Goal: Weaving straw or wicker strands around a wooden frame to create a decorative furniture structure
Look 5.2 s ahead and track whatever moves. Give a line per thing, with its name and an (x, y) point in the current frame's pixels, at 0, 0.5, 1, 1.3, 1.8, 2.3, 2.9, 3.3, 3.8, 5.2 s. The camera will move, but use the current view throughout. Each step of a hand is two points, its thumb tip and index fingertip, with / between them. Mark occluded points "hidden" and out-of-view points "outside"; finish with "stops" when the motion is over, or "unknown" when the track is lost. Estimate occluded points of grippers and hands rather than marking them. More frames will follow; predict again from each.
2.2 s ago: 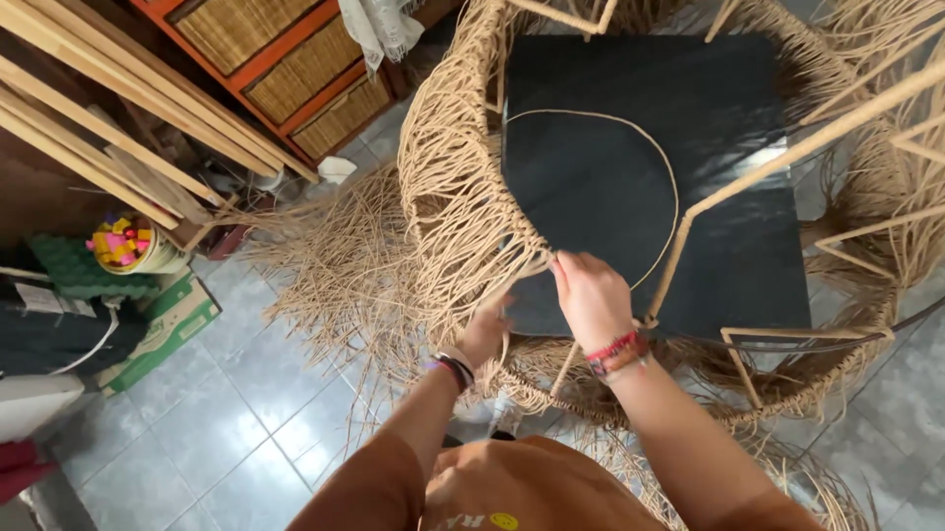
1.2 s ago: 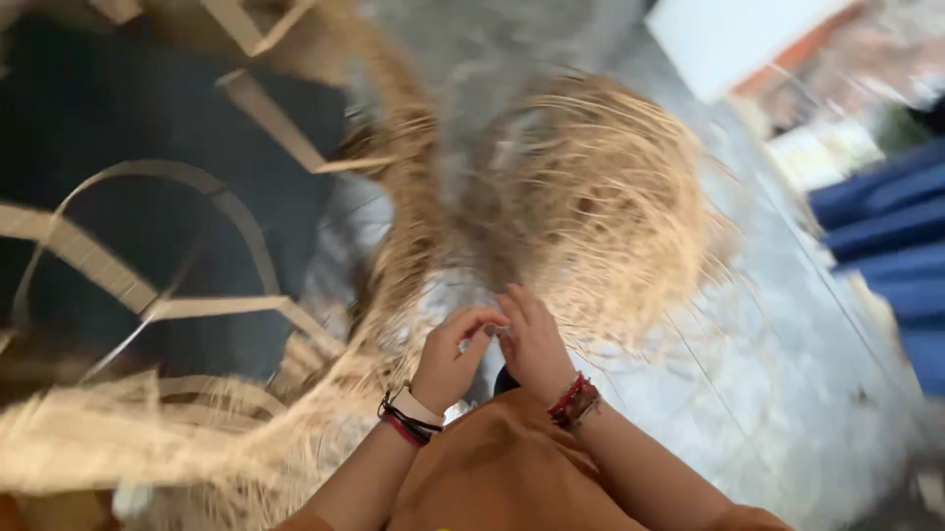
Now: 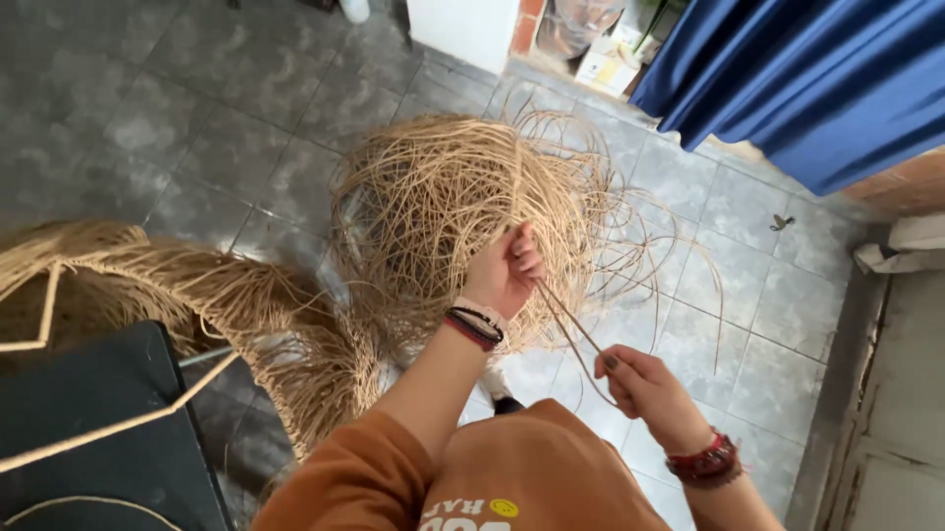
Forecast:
tan wicker strand: (569, 324) (550, 322) (633, 304) (619, 310) (530, 313) (480, 286) (556, 297) (581, 325) (562, 315) (564, 295)
left hand: (514, 224)/(525, 233) (559, 368)/(567, 369) (580, 222)/(598, 223) (568, 282)/(572, 255) (507, 235)/(511, 246) (490, 268)/(507, 267) (563, 226)/(608, 277) (579, 273)/(586, 296) (541, 202)/(560, 205) (521, 175)/(536, 171)
right hand: (608, 360)/(599, 380) (542, 275)/(532, 286) (665, 353)/(679, 370) (674, 361)/(663, 377) (545, 342)/(539, 332) (525, 240)/(534, 222) (562, 331)/(574, 364) (615, 334)/(589, 337) (578, 376)/(572, 393) (614, 374)/(597, 389)

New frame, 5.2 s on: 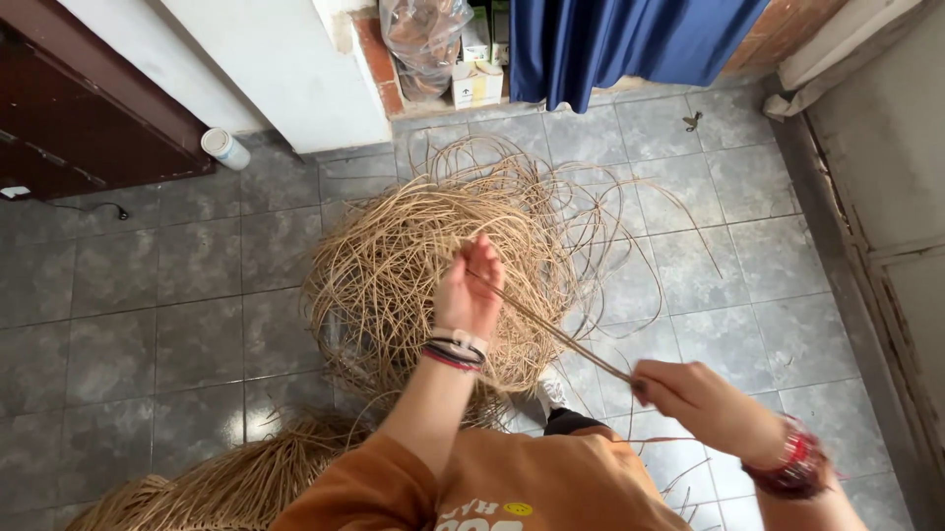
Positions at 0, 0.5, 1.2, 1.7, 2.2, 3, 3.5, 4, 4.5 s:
tan wicker strand: (558, 335) (575, 324) (586, 361) (581, 327) (617, 349) (624, 327) (613, 311) (569, 454) outside
left hand: (460, 250)/(471, 243) (537, 275)/(567, 281) (510, 271)/(526, 282) (612, 392)/(627, 389) (591, 321)/(607, 338) (611, 324)/(632, 314) (621, 295)/(635, 295) outside outside
right hand: (640, 380)/(634, 401) (602, 351)/(600, 368) (642, 395)/(643, 421) (604, 336)/(598, 331) (657, 355)/(628, 352) (623, 327)/(621, 365) (608, 312)/(622, 345) (620, 316)/(635, 318) outside

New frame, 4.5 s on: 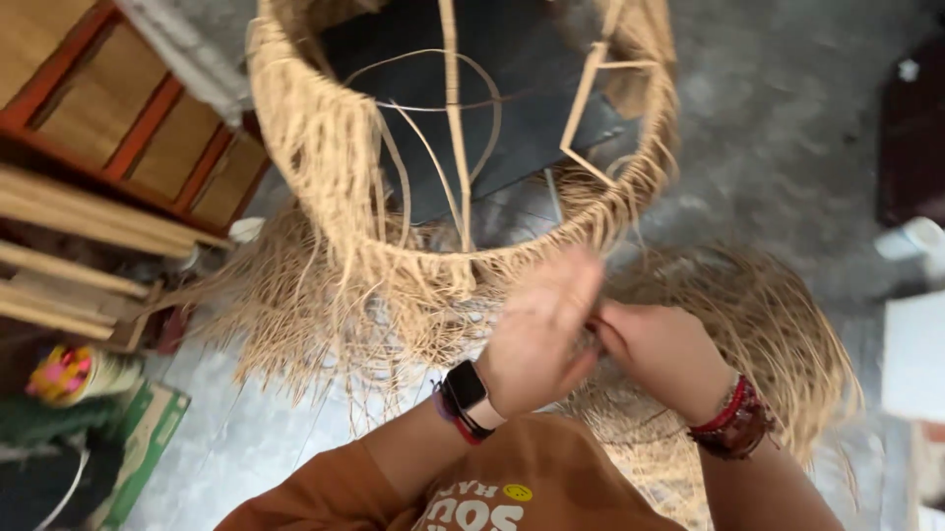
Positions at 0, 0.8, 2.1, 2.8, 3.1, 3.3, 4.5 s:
tan wicker strand: (594, 322) (395, 240) (405, 174) (396, 177) (402, 179) (402, 177) (435, 140)
left hand: (591, 346)/(599, 264) (302, 289)/(301, 289) (397, 197)/(387, 167) (343, 208)/(349, 199) (340, 211)/(347, 203) (338, 201)/(347, 195) (444, 180)/(443, 178)
right hand: (601, 327)/(603, 329) (507, 225)/(515, 236) (419, 164)/(419, 172) (454, 147)/(436, 157) (462, 151)/(454, 162) (463, 160)/(456, 164) (437, 147)/(422, 149)

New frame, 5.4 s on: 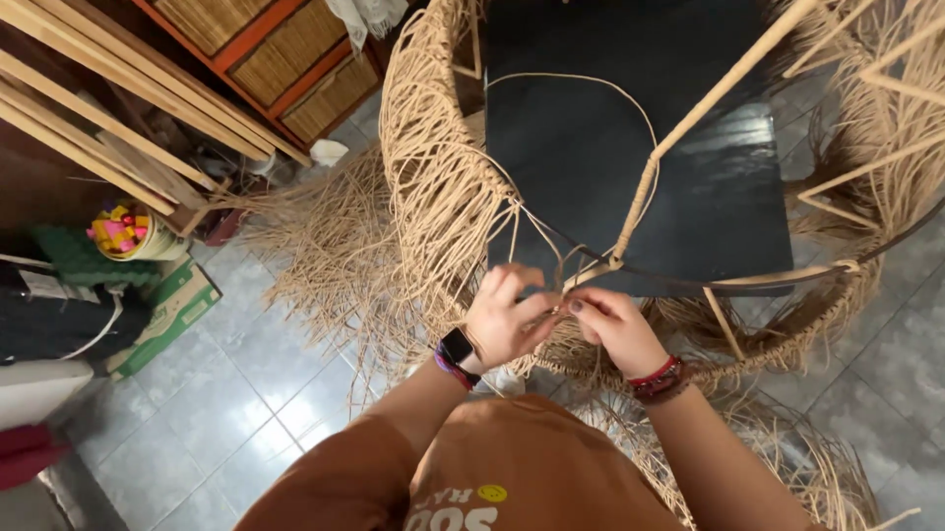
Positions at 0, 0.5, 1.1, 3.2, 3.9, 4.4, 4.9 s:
tan wicker strand: (565, 277) (551, 292) (549, 283) (531, 262) (528, 267) (546, 242) (542, 240)
left hand: (554, 315)/(556, 302) (532, 324)/(552, 314) (550, 345)/(560, 353) (522, 320)/(534, 306) (522, 300)/(521, 263) (542, 194)/(540, 195) (543, 152)/(542, 155)
right hand: (574, 304)/(561, 306) (553, 294)/(550, 293) (535, 287)/(526, 284) (515, 286)/(510, 272) (525, 291)/(513, 289) (559, 291)/(541, 292) (553, 310)/(536, 313)

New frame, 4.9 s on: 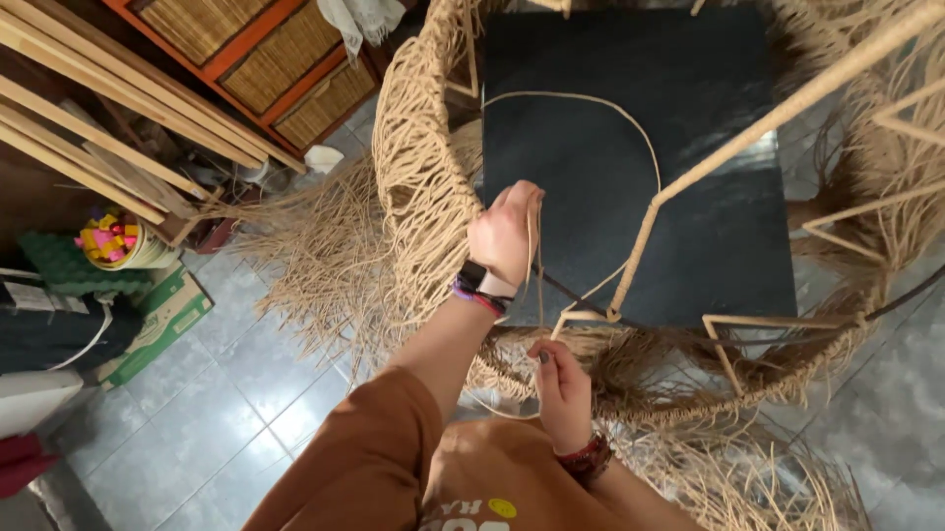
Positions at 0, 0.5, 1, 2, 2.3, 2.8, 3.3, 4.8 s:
tan wicker strand: (537, 280) (524, 306) (493, 266) hidden hidden hidden hidden hidden
left hand: (540, 190)/(539, 192) (502, 324)/(511, 352) (466, 291)/(479, 284) outside outside outside outside outside
right hand: (547, 352)/(530, 355) (509, 378)/(510, 387) (521, 259)/(526, 252) outside outside outside outside outside

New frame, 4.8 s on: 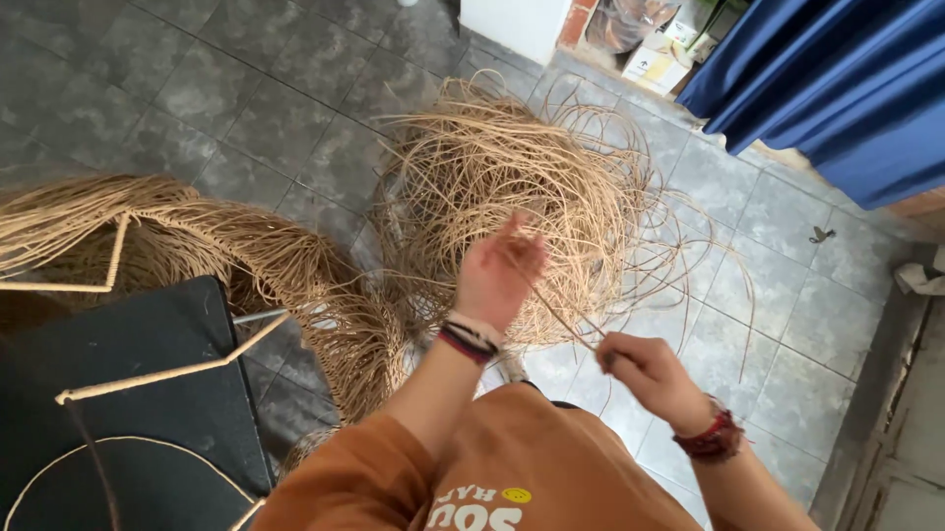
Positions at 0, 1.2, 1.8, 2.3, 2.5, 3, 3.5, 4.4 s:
tan wicker strand: (561, 313) (593, 328) (601, 350) (640, 341) (623, 315) (642, 382) (600, 353) (604, 361)
left hand: (497, 233)/(522, 216) (597, 352)/(606, 364) (591, 269)/(604, 280) (581, 418)/(585, 415) (597, 310)/(623, 312) (586, 409)/(577, 421) (595, 397)/(587, 403) (609, 286)/(628, 301)
right hand: (611, 361)/(595, 368) (624, 268)/(585, 267) (621, 373)/(610, 379) (660, 256)/(629, 253) (631, 302)/(616, 309) (660, 293)/(624, 291) (644, 311)/(606, 300) (618, 388)/(592, 394)

